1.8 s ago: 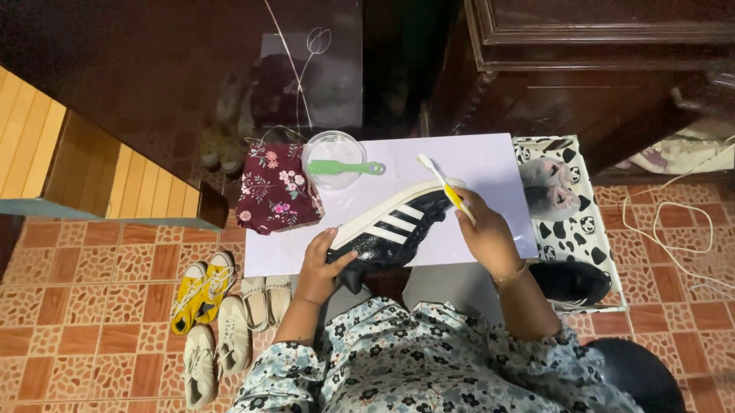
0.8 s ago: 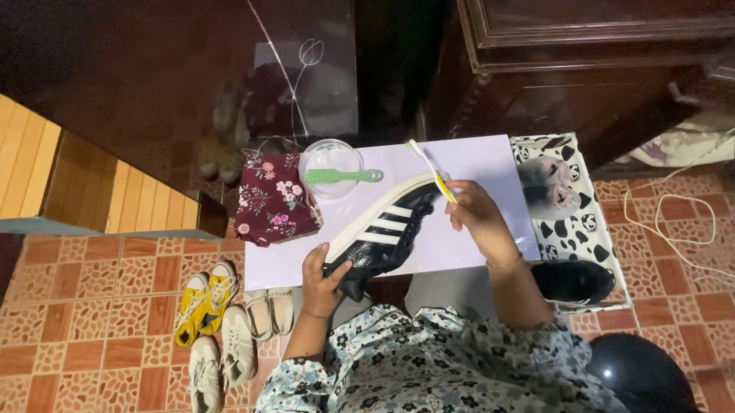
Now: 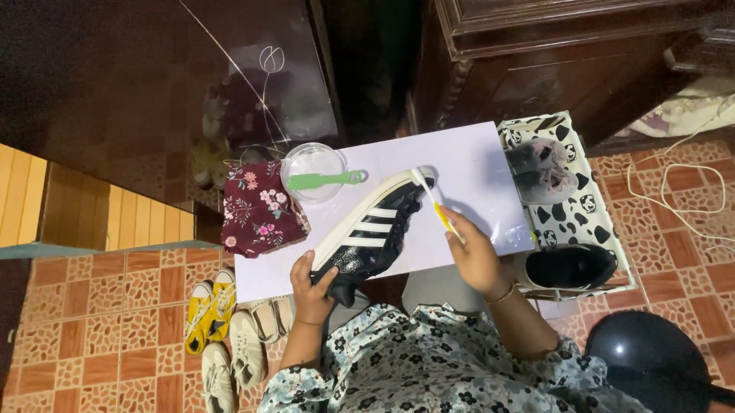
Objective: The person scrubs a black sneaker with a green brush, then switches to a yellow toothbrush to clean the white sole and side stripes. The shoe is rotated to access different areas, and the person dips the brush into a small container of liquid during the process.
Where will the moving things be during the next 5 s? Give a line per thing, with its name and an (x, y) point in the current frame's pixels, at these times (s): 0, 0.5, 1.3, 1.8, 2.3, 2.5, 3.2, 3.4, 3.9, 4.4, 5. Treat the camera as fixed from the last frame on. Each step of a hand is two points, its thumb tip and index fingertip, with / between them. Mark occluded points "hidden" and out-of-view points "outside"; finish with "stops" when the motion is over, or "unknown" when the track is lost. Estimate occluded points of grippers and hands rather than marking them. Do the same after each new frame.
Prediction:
yellow and white toothbrush: (440, 210) (437, 209) (442, 202) (439, 198) (420, 207) (415, 209) (440, 194) (400, 222) (409, 215) (397, 227) (426, 201)
right hand: (446, 231)/(440, 204) (446, 236)/(439, 209) (451, 227)/(443, 201) (452, 222)/(442, 199) (439, 230)/(427, 206) (437, 234)/(423, 209) (450, 219)/(439, 196) (421, 247)/(405, 223) (428, 240)/(413, 217) (421, 252)/(403, 229) (443, 222)/(431, 201)

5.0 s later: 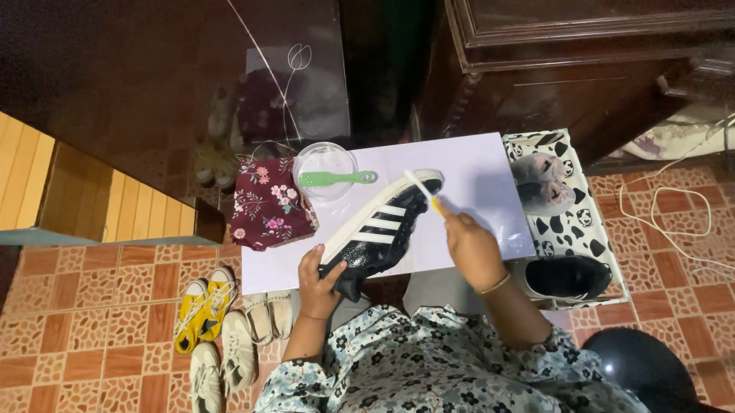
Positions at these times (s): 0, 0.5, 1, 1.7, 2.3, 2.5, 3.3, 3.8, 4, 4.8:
yellow and white toothbrush: (434, 202) (435, 201) (440, 200) (387, 245) (403, 231) (403, 230) (385, 243) (359, 164) (362, 161) (388, 253)
right hand: (449, 223)/(439, 202) (450, 224)/(438, 202) (454, 222)/(444, 201) (414, 267)/(388, 244) (425, 251)/(409, 231) (424, 254)/(406, 230) (405, 259)/(387, 241) (374, 168)/(367, 167) (376, 167)/(373, 163) (409, 277)/(394, 261)

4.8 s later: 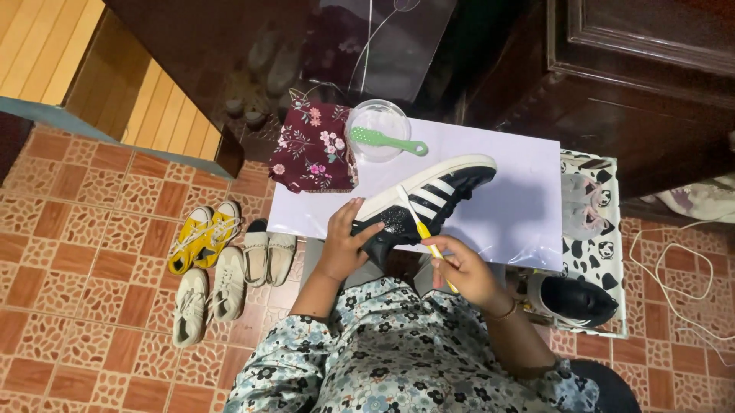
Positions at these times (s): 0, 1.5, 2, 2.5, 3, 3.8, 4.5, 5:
yellow and white toothbrush: (424, 232) (411, 241) (394, 242) (382, 250) (411, 241) (402, 249) stops
left hand: (376, 237)/(385, 224) (372, 250)/(379, 236) (382, 248)/(387, 234) (380, 252)/(364, 245) (382, 255)/(364, 243) (391, 264)/(362, 243) stops
right hand: (439, 261)/(427, 241) (422, 262)/(411, 258) (404, 264)/(395, 261) (394, 269)/(384, 267) (418, 262)/(408, 258) (413, 270)/(402, 267) stops

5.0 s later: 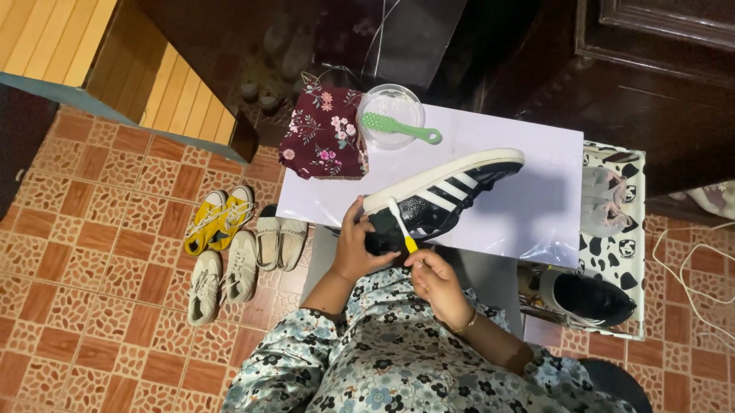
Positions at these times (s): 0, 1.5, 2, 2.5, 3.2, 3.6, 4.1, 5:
black sneaker with white stripes: (440, 196) (442, 207) (434, 220) (434, 216) (428, 215) (430, 217) (443, 217) (451, 224)
yellow and white toothbrush: (410, 242) (469, 251) (469, 262) (477, 248) (469, 252) (471, 253) (484, 259) (511, 253)
left hand: (398, 253)/(371, 231) (432, 228)/(388, 173) (430, 252)/(410, 182) (444, 248)/(412, 174) (439, 247)/(404, 174) (438, 251)/(408, 177) (448, 254)/(423, 179) (462, 253)/(432, 185)
right hand: (417, 262)/(407, 261) (478, 273)/(460, 262) (476, 272)/(466, 267) (486, 250)/(478, 263) (473, 255)/(469, 263) (473, 253)/(472, 267) (489, 262)/(485, 273) (521, 265)/(519, 278)

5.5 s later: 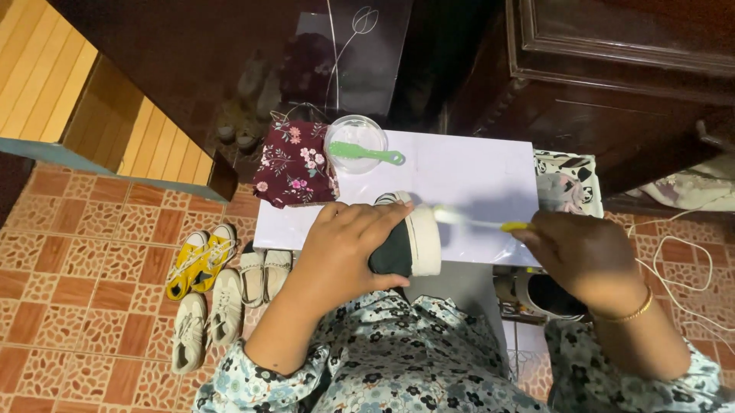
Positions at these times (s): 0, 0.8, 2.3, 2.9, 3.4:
black sneaker with white stripes: (407, 237) (376, 240) (385, 237) (369, 221) (390, 212)
yellow and white toothbrush: (509, 226) (453, 223) (481, 240) (487, 225) (443, 221)
left hand: (405, 288)/(408, 206) (351, 280)/(372, 226) (361, 274)/(376, 216) (330, 271)/(323, 221) (355, 256)/(341, 208)
right hand: (521, 238)/(545, 248) (458, 237)/(452, 232) (504, 254)/(488, 235) (497, 242)/(491, 218) (454, 242)/(448, 220)

